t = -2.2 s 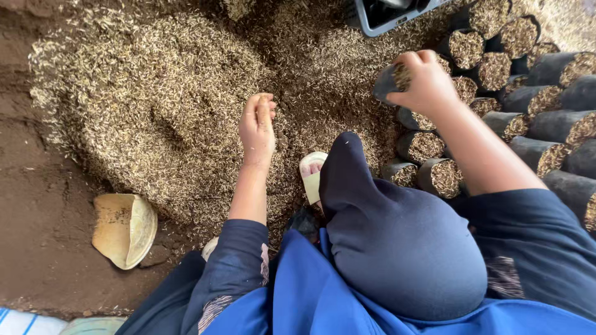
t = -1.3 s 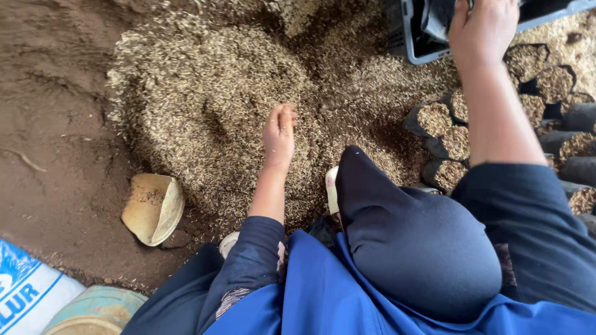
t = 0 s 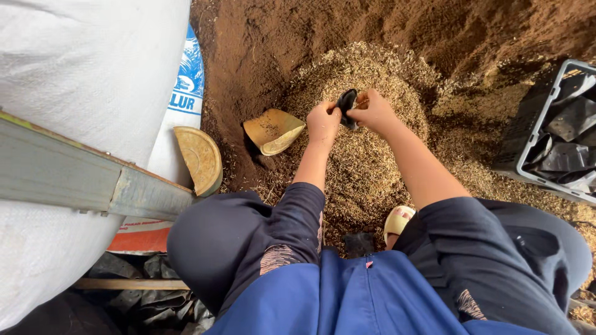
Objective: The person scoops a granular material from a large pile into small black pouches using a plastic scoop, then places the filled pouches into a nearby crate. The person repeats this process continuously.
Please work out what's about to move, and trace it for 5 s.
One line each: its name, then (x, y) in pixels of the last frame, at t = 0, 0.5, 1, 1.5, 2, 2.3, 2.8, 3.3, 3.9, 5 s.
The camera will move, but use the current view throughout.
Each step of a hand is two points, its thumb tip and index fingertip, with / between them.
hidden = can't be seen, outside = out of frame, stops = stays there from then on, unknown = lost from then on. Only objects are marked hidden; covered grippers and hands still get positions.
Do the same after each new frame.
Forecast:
black pouch with drainage holes: (347, 107) (349, 112) (366, 115) (356, 116) (359, 117) (364, 118) (345, 133) (348, 125) (336, 115) (355, 122)
left hand: (338, 109)/(337, 106) (340, 117)/(337, 116) (358, 132)/(358, 129) (341, 110)/(340, 110) (344, 116)/(345, 108) (346, 129)/(349, 124) (338, 116)/(333, 125) (335, 119)/(333, 116) (326, 102)/(328, 103) (343, 109)/(342, 109)
right hand: (353, 115)/(359, 102) (366, 104)/(367, 99) (385, 106)/(373, 105) (366, 108)/(360, 112) (374, 103)/(363, 105) (378, 105)/(366, 105) (335, 147)/(332, 136) (378, 103)/(343, 110) (362, 112)/(360, 108) (360, 92)/(363, 88)

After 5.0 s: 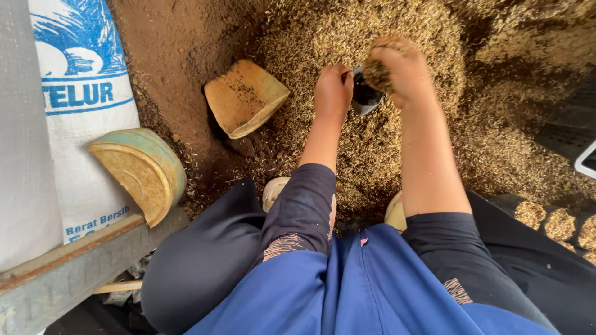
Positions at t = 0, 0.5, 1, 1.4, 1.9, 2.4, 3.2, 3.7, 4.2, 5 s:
black pouch with drainage holes: (365, 93) (364, 91) (364, 91) (363, 89) (356, 92) (365, 98) (353, 89) (366, 83) (360, 91) (364, 83)
left hand: (349, 73)/(348, 71) (350, 77)/(347, 76) (361, 92)/(339, 77) (358, 97)/(344, 99) (345, 94)/(341, 95) (355, 85)/(343, 89) (350, 101)/(346, 103) (355, 74)/(349, 74) (352, 95)/(342, 93) (354, 72)/(350, 76)
right hand: (377, 55)/(382, 44) (378, 81)/(383, 67) (380, 55)/(411, 26) (390, 53)/(411, 39) (373, 89)/(363, 79) (380, 122)/(373, 103) (356, 118)/(357, 105) (370, 95)/(383, 94) (381, 82)/(373, 72) (367, 93)/(362, 90)

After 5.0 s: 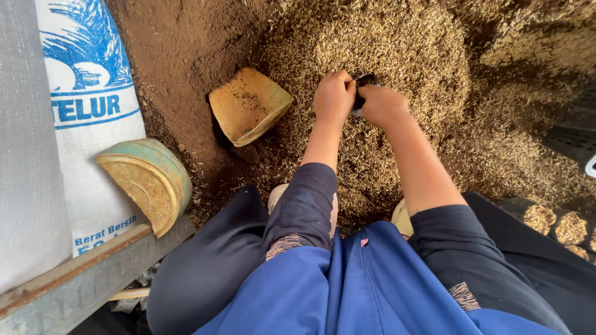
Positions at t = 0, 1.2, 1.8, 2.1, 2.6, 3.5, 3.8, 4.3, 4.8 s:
black pouch with drainage holes: (362, 91) (354, 95) (350, 99) (348, 98) (347, 100) (351, 95) (349, 92) (356, 99) (359, 102)
left hand: (352, 80)/(348, 84) (345, 103)/(340, 104) (346, 103)/(341, 103) (348, 106)/(340, 108) (350, 108)/(341, 112) (347, 95)/(334, 100) (345, 98)/(340, 102) (351, 86)/(346, 76) (352, 88)/(345, 81)
right hand: (365, 101)/(360, 98) (365, 78)/(365, 64) (362, 100)/(353, 85) (326, 58)/(317, 42) (348, 62)/(335, 50) (368, 106)/(359, 88) (363, 112)/(356, 95) (361, 85)/(373, 77) (363, 89)/(374, 80)

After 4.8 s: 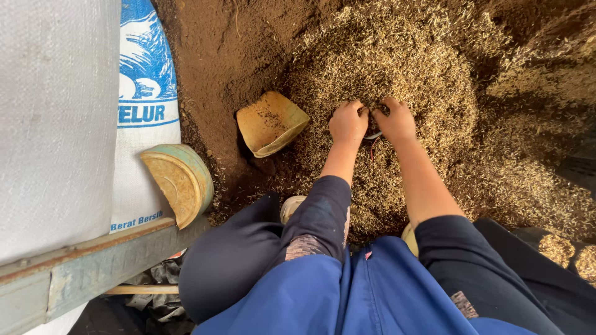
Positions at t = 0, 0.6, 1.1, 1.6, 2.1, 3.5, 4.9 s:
left hand: (365, 111)/(359, 104) (362, 118)/(349, 111) (361, 116)/(349, 125) (353, 120)/(349, 122) (369, 122)/(351, 127) (354, 109)/(343, 106) (370, 99)/(368, 97)
right hand: (376, 111)/(387, 103) (374, 117)/(390, 108) (394, 135)/(397, 121) (378, 109)/(370, 95) (401, 110)/(399, 106) (383, 108)/(384, 101) (380, 98)/(385, 96)

